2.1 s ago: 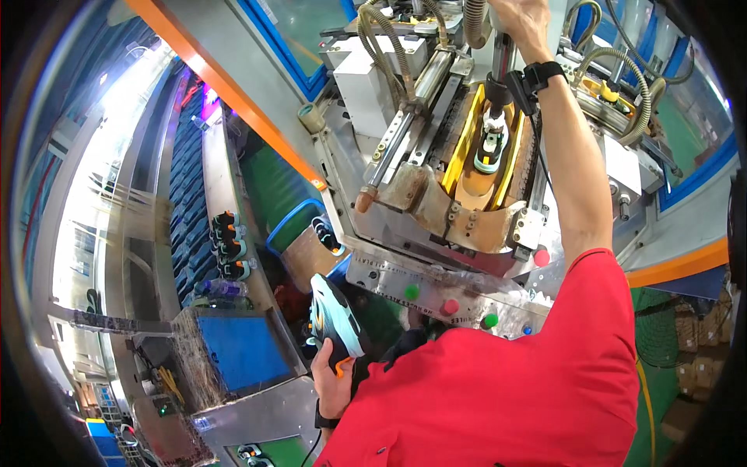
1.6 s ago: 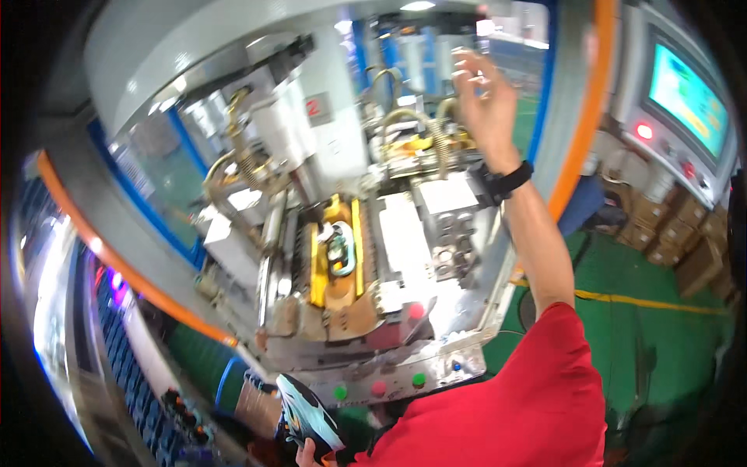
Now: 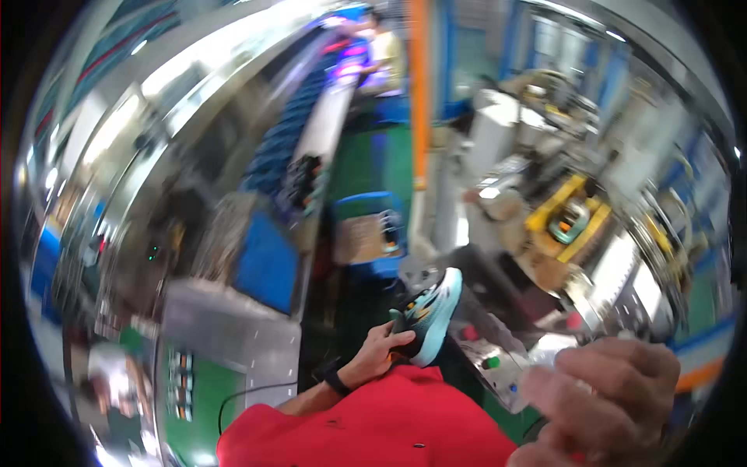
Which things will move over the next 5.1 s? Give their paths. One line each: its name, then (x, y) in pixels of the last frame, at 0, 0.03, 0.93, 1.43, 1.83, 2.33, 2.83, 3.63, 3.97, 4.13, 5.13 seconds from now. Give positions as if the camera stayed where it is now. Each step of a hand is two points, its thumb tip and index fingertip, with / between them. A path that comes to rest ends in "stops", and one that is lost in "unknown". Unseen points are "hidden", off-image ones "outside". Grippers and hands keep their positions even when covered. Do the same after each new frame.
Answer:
black and mint sneaker: (428, 315) (415, 318) (214, 373) (210, 397) (214, 415) hidden hidden hidden hidden hidden hidden
black and mint sneaker: hidden hidden (87, 263) (99, 235) (82, 251) (211, 261) (532, 264) (624, 281) (561, 233) (559, 232) (572, 203)
black and mint sneaker: hidden hidden hidden hidden hidden hidden (575, 213) (559, 226) (480, 208) (427, 195) (416, 230)
left hand: (408, 334)/(413, 326) (399, 337)/(404, 329) (220, 375)/(223, 376) (219, 397)/(220, 403) (227, 411)/(220, 424) (188, 266)/(218, 253) (517, 261)/(520, 234) (555, 233)/(552, 239) (440, 237)/(444, 235) (389, 230)/(393, 228) (379, 257)/(384, 260)
right hand: (574, 400)/(543, 440) (539, 396)/(454, 466) (93, 233)/(86, 218) (104, 221)/(106, 209) (92, 236)/(71, 228) (215, 233)/(192, 222) (536, 273)/(553, 263) (634, 275)/(644, 276) (571, 217)/(582, 221) (566, 218)/(578, 220) (556, 201)/(570, 196)

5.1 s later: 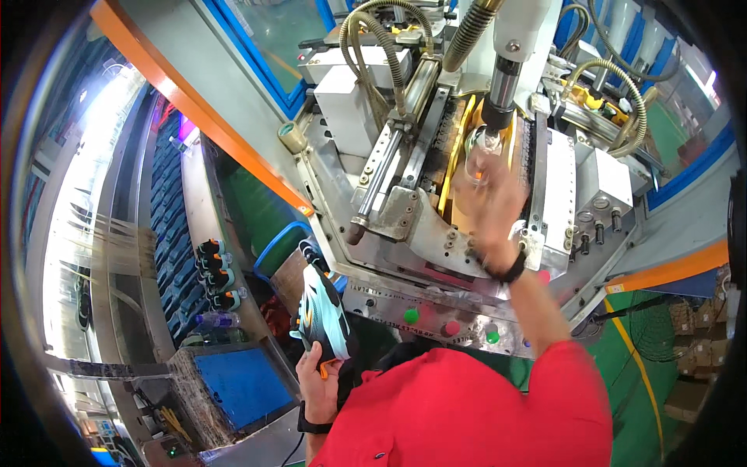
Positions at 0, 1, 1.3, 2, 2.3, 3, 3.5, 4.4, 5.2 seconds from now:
black and mint sneaker: (323, 315) (312, 409) (318, 452) outside outside stops
black and mint sneaker: hidden hidden (136, 465) (136, 465) (127, 443) (139, 455) (267, 346) (602, 261) (478, 155)
black and mint sneaker: hidden hidden hidden hidden hidden hidden (424, 333) (480, 151) (288, 306)
left hand: (314, 343)/(321, 340) (323, 417)/(328, 411) (323, 449)/(330, 448) outside outside outside/(220, 448) (253, 374)/(265, 344) (486, 165)/(473, 157) (285, 334)/(285, 321)

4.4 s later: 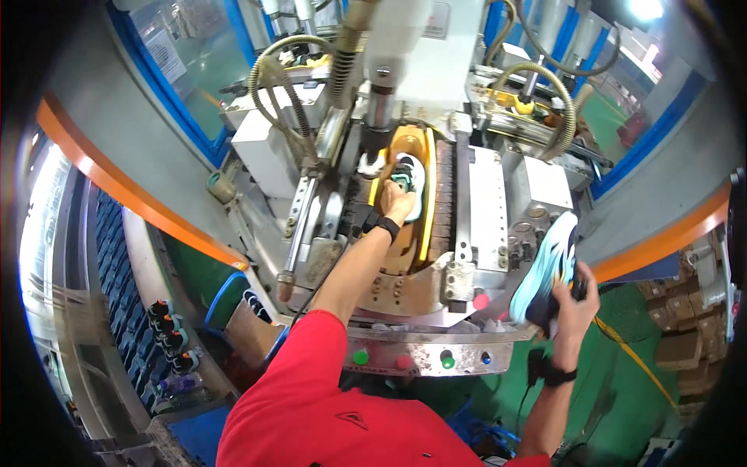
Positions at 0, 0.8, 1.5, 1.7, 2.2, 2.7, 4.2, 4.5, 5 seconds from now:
black and mint sneaker: (549, 276) (406, 186) (411, 189) (411, 189) (411, 189) hidden hidden hidden hidden
black and mint sneaker: (406, 183) (238, 369) (280, 385) (284, 388) (311, 418) outside hidden hidden hidden
left hand: (416, 194)/(402, 187) (242, 393)/(240, 380) (277, 404)/(278, 395) (280, 404)/(281, 396) (317, 428)/(316, 421) outside outside outside/(150, 455) (369, 336)/(368, 302)
right hand: (562, 285)/(577, 263) (407, 176)/(418, 164) (342, 341)/(343, 336) (342, 343)/(344, 335) (353, 337)/(349, 327) (142, 418)/(131, 415) unknown

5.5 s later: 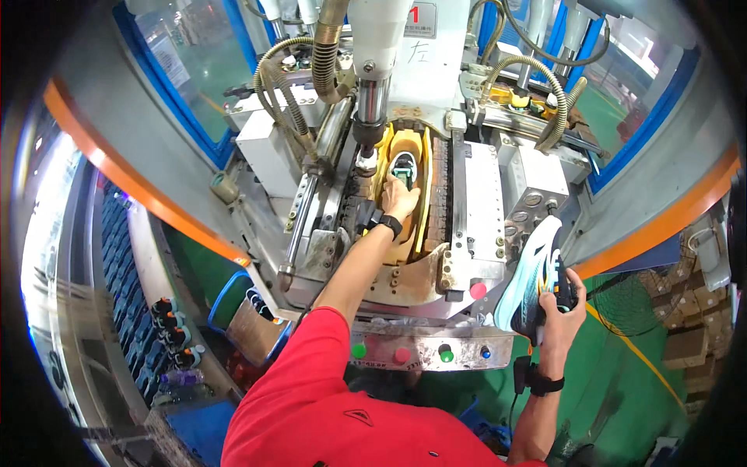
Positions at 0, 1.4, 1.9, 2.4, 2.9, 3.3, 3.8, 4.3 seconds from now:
black and mint sneaker: (537, 280) (403, 184) (403, 184) (403, 184) hidden hidden hidden hidden
black and mint sneaker: (403, 175) (280, 359) (292, 380) (300, 420) outside outside outside outside
left hand: (417, 189)/(389, 176) (272, 389)/(273, 378) (284, 401)/(287, 391) (295, 434)/(297, 425) outside outside outside outside
right hand: (549, 292)/(566, 270) (342, 336)/(342, 329) (344, 345)/(342, 334) (351, 359)/(345, 344) (275, 353)/(259, 338) unknown

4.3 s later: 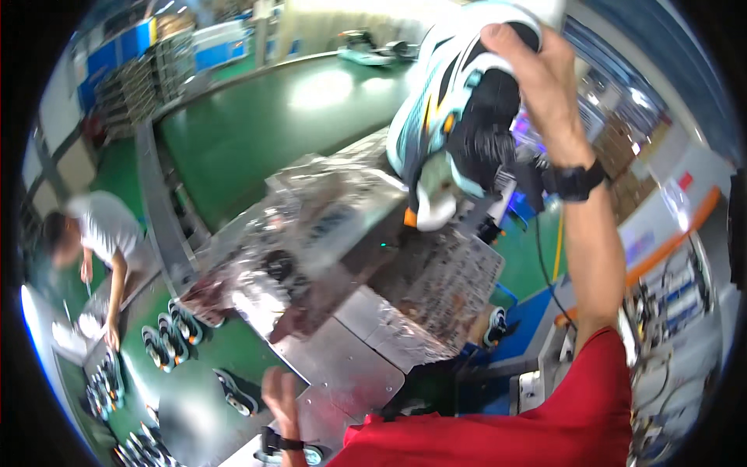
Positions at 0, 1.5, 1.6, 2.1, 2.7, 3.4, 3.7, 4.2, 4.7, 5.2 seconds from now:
black and mint sneaker: (461, 117) (612, 466) (612, 455) (597, 409) (620, 405) (620, 405) (620, 405) (620, 405) hidden hidden
black and mint sneaker: hidden (599, 410) (602, 417) (575, 364) (561, 378) (559, 386) (556, 394) (512, 405) (316, 400) (231, 317)
left hand: (288, 381)/(274, 373) (600, 409)/(598, 404) (604, 413)/(601, 413) (573, 370)/(569, 363) (559, 377)/(556, 377) (556, 386)/(553, 387) (555, 394)/(551, 394) (508, 416)/(505, 409) (319, 403)/(311, 407) (234, 317)/(227, 323)
right hand: (475, 33)/(478, 29) outside (617, 454)/(618, 458) (604, 404)/(608, 407) (532, 410)/(537, 408) (682, 379)/(687, 378) (678, 374)/(682, 374) unknown

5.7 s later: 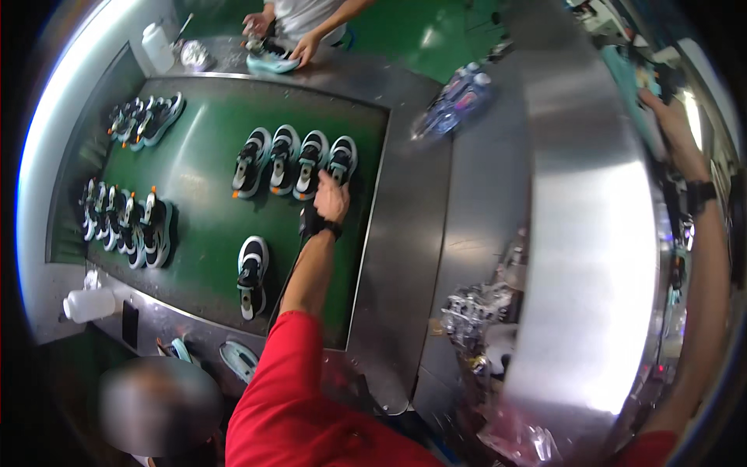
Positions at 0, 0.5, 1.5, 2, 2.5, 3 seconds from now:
black and mint sneaker: (636, 99) hidden outside outside outside outside
left hand: (345, 184)/(325, 173) (445, 429)/(451, 421) outside outside outside outside

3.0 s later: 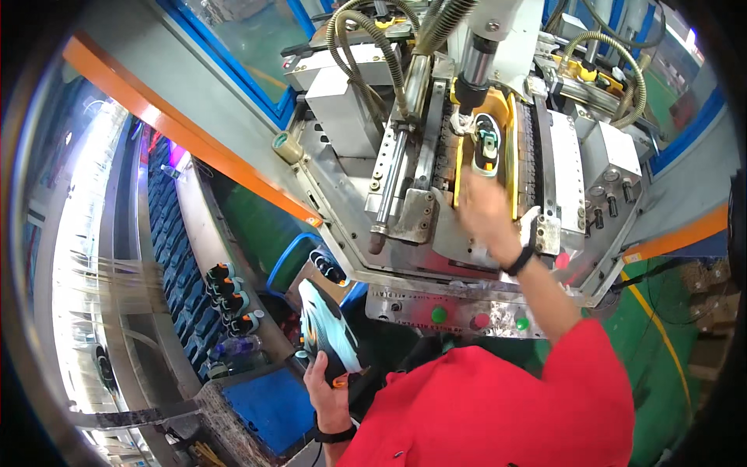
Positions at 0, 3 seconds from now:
black and mint sneaker: (328, 333) outside
left hand: (319, 355)/(323, 344) outside
right hand: (464, 194)/(462, 178) outside

